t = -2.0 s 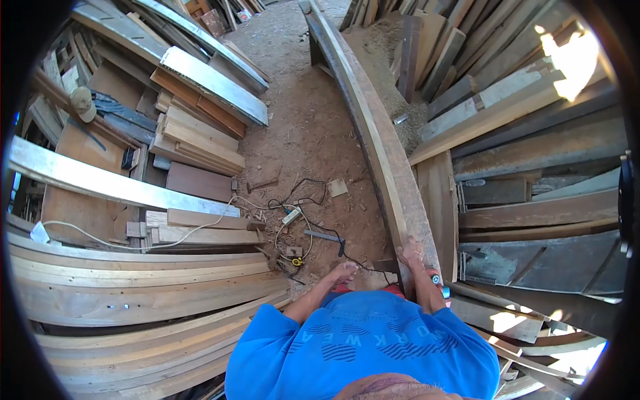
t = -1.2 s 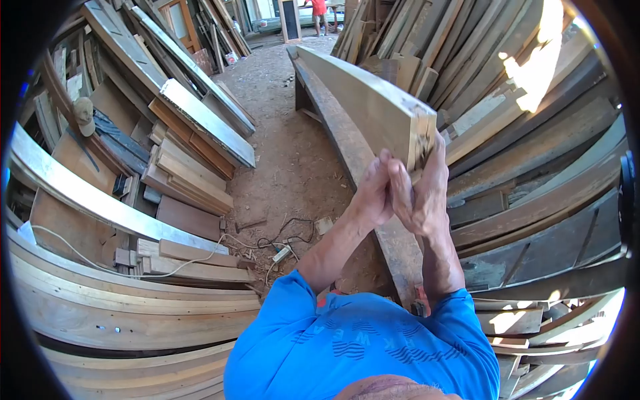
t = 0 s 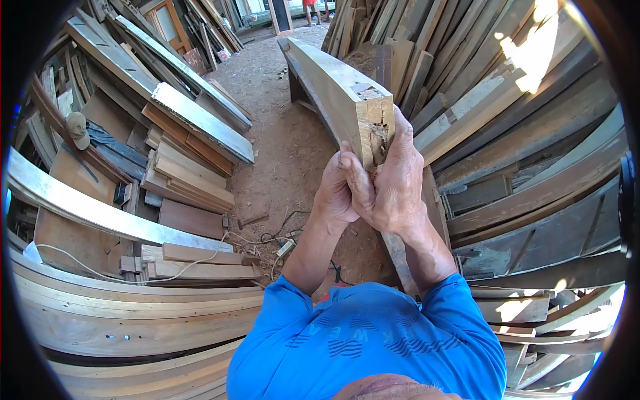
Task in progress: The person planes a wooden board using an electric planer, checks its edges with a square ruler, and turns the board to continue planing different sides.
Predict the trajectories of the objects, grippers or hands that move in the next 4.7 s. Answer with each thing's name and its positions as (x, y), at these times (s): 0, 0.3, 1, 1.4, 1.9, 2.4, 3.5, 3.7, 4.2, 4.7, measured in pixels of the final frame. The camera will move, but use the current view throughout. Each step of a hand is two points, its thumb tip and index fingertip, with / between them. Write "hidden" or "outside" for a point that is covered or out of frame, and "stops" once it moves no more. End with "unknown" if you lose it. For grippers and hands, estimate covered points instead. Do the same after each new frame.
long pale wooden board: (338, 90) (337, 93) (374, 147) (378, 162) (387, 178) (384, 187) stops
red electric planer with cord: (438, 293) (438, 293) (438, 293) (438, 293) (436, 298) (437, 267) (365, 157) (370, 164) (399, 220) (406, 195)
left hand: (338, 152)/(373, 130) (343, 147)/(376, 126) (395, 228)/(403, 231) (407, 234)/(387, 228) (400, 232)/(382, 222) (404, 327)/(418, 313) (359, 282)/(356, 281) (353, 289)/(350, 290) (353, 311)/(351, 309) (362, 296)/(355, 293)
right hand: (344, 160)/(391, 99) (353, 146)/(396, 94) (405, 245)/(417, 236) (404, 263)/(407, 260) (438, 317)/(445, 308) (442, 270)/(441, 272) (362, 141)/(363, 152) (369, 152)/(371, 162) (404, 226)/(405, 230) (417, 184)/(411, 195)

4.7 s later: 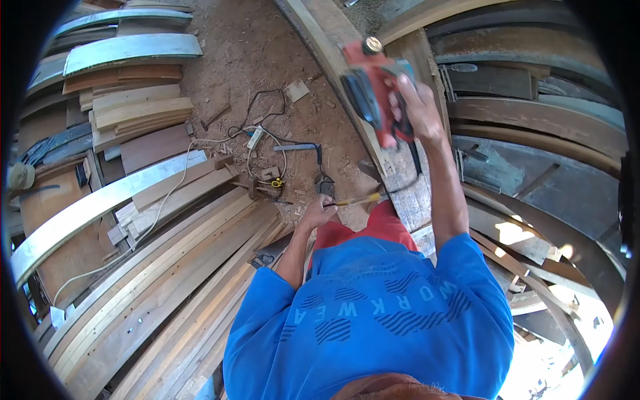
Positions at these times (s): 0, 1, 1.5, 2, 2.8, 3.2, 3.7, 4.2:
long pale wooden board: (322, 58) (342, 73) (340, 68) (319, 44) (297, 78) (333, 86) (353, 92) (343, 83)
red electric planer with cord: (378, 92) (435, 216) stops
left hand: (336, 207)/(329, 200) (376, 131)/(365, 121) (389, 178)/(376, 158) (350, 192)/(343, 181) (346, 184)/(345, 180) (377, 180)/(374, 179) (388, 183)/(377, 182) (342, 208)/(338, 203)
right hand: (399, 76)/(389, 89) (442, 224)/(437, 231) (422, 170)/(432, 160) (370, 156)/(385, 144) (355, 196)/(355, 190) (384, 187)/(398, 186) (390, 181)/(406, 171) (376, 181)/(396, 164)

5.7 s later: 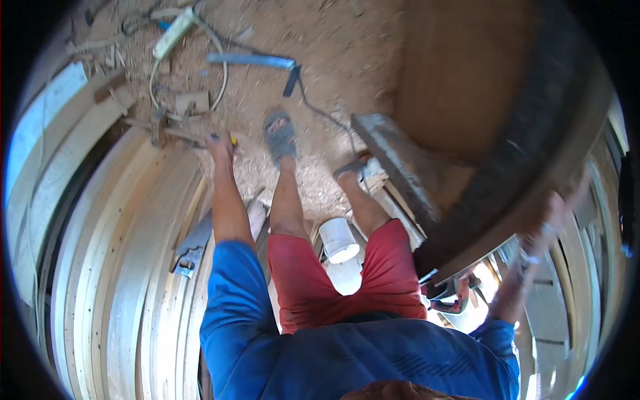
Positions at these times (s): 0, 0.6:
yellow and black tape measure: (231, 142) (450, 356)
left hand: (224, 128)/(216, 130) (431, 331)/(441, 315)
right hand: (554, 191)/(584, 169) (502, 335)/(556, 288)

